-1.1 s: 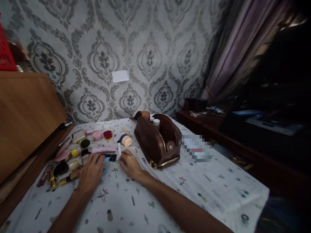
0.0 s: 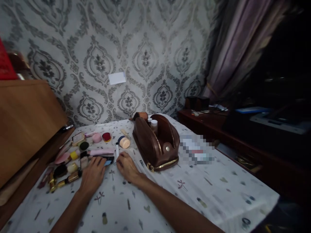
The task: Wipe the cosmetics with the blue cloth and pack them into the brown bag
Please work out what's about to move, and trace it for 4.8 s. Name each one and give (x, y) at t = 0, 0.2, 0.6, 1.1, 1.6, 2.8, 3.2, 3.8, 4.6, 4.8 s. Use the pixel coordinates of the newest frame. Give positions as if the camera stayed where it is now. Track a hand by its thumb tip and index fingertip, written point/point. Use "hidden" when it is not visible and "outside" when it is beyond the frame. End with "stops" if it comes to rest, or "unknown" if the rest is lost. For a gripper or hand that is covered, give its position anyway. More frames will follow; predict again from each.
blue cloth: (108, 163) (111, 165) (110, 166) (110, 168) (108, 170) (91, 171) (90, 170) (95, 166) (101, 161) (96, 165)
square gold compact with black disc: (78, 138) (78, 138) (78, 138) (78, 138) (78, 138) (78, 139) (82, 133) (102, 141) (106, 157) (107, 172)
left hand: (103, 165)/(106, 161) (104, 166)/(108, 162) (101, 165)/(108, 160) (104, 168)/(110, 164) (106, 167)/(108, 166) (108, 169)/(111, 164) (107, 168)/(109, 166) (96, 162)/(99, 161) (95, 161)/(101, 152) (91, 160)/(96, 150)
right hand: (118, 163)/(115, 163) (118, 163)/(115, 163) (118, 162)/(115, 163) (116, 161)/(115, 163) (114, 161)/(112, 161) (79, 137)/(83, 135) (84, 134)/(87, 132) (104, 143)/(106, 141) (111, 161)/(109, 156) (118, 170)/(110, 169)

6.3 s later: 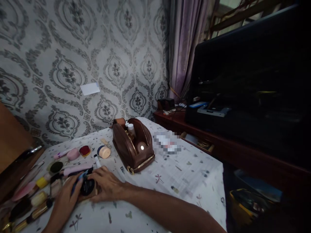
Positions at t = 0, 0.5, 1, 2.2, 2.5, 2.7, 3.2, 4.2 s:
blue cloth: (80, 178) (84, 176) (82, 187) (68, 196) (73, 194) (79, 185) (80, 184) hidden
square gold compact with black disc: (87, 188) (91, 179) (93, 182) (86, 196) (87, 197) (88, 198) (88, 196) (90, 195)
left hand: (81, 181)/(83, 175) (86, 181)/(86, 169) (89, 186)/(87, 178) (80, 184)/(74, 197) (77, 179)/(78, 180) (81, 182)/(84, 180) (82, 185)/(86, 176) unknown
right hand: (88, 203)/(85, 180) (88, 195)/(93, 172) (92, 193)/(92, 175) (80, 225)/(85, 173) (82, 228)/(85, 172) (84, 227)/(83, 173) (87, 223)/(84, 172) (84, 220)/(86, 177)

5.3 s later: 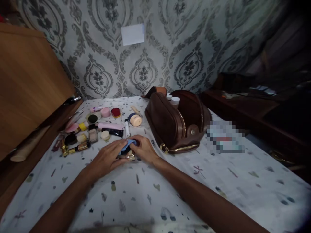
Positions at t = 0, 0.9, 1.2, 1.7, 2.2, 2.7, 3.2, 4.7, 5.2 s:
blue cloth: (128, 145) (112, 141) (115, 144) (111, 147) (117, 141) (122, 141) (127, 146) (112, 150) (110, 155)
square gold compact with black disc: (127, 153) (124, 144) (125, 143) (126, 140) (125, 144) (125, 144) (125, 142) (122, 143) (125, 144)
left hand: (128, 160)/(131, 142) (117, 142)/(117, 133) (121, 151)/(120, 130) (122, 147)/(118, 138) (120, 145)/(119, 131) (117, 145)/(124, 134) (122, 152)/(131, 150) (112, 141)/(116, 140) (112, 146)/(112, 150)
right hand: (130, 144)/(126, 142) (125, 141)/(131, 142) (126, 138)/(132, 142) (126, 139)/(130, 138) (124, 143)/(126, 134) (123, 159)/(127, 127) (124, 156)/(127, 128) (122, 158)/(124, 135) (119, 158)/(128, 140)

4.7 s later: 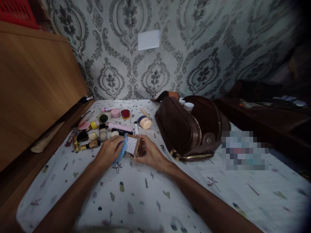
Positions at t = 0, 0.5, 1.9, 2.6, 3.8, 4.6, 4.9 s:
blue cloth: (122, 151) (120, 156) (122, 157) (126, 151) (122, 153) (125, 155) (136, 149)
square gold compact with black disc: (133, 145) (135, 146) (137, 140) (135, 146) (134, 141) (134, 145) (132, 142)
left hand: (123, 142)/(126, 141) (123, 147)/(122, 150) (125, 142)/(127, 140) (126, 144)/(132, 141) (122, 139)/(124, 132) (125, 144)/(133, 140) (130, 152)/(138, 155)
right hand: (132, 160)/(134, 137) (129, 159)/(139, 142) (135, 146)/(140, 133) (132, 150)/(135, 145) (135, 145)/(139, 134) (131, 157)/(136, 135) (135, 153)/(136, 137)

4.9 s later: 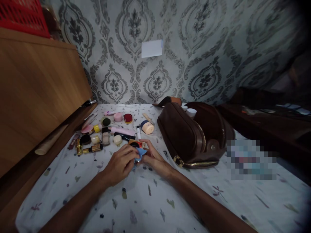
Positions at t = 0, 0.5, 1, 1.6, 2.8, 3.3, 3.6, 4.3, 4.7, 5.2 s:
blue cloth: (140, 154) (124, 163) (124, 163) (128, 166) (126, 166) (120, 163) (118, 162) (117, 130) (119, 127) (121, 126)
square gold compact with black disc: (136, 147) (140, 149) (146, 151) (144, 158) (142, 161) (147, 164) (147, 165) (152, 165) stops
left hand: (134, 158)/(141, 160) (127, 147)/(128, 142) (127, 143)/(127, 142) (136, 149)/(135, 155) (129, 147)/(132, 148) (118, 144)/(122, 140) (115, 143)/(118, 140) (122, 118)/(119, 114) (122, 117)/(119, 113) (123, 114)/(125, 109)
right hand: (138, 158)/(139, 142) (140, 151)/(142, 141) (141, 154)/(142, 143) (142, 152)/(138, 146) (135, 166)/(135, 150) (140, 159)/(142, 154) (140, 154)/(142, 154) (143, 149)/(142, 150) stops

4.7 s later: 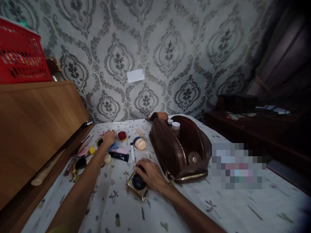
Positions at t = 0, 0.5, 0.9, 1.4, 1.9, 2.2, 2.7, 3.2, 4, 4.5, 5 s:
blue cloth: (113, 146) (115, 145) (122, 142) (123, 145) (122, 148) (118, 153) (109, 175) (110, 178) (111, 165) (118, 167) (111, 170)
small red and gold jar: (122, 136) (122, 136) (124, 136) (125, 141) (123, 141) (123, 146) (120, 163) (119, 169) (119, 170) (124, 173) (120, 174)
left hand: (116, 136)/(113, 133) (117, 134)/(118, 129) (125, 135)/(125, 134) (125, 137)/(126, 135) (127, 143)/(126, 141) (123, 151)/(126, 144) (114, 168)/(119, 158) (119, 174)/(119, 163) (113, 169)/(115, 157) (118, 172)/(124, 168) (112, 172)/(116, 168)
right hand: (135, 167)/(135, 169) (135, 168)/(135, 170) (135, 169)/(136, 170) (135, 169)/(136, 169) (135, 168)/(136, 169) (135, 168)/(135, 169) (130, 177)/(131, 171) (133, 188)/(133, 177) (119, 178)/(120, 167) (118, 181)/(121, 170) (117, 183)/(116, 168)

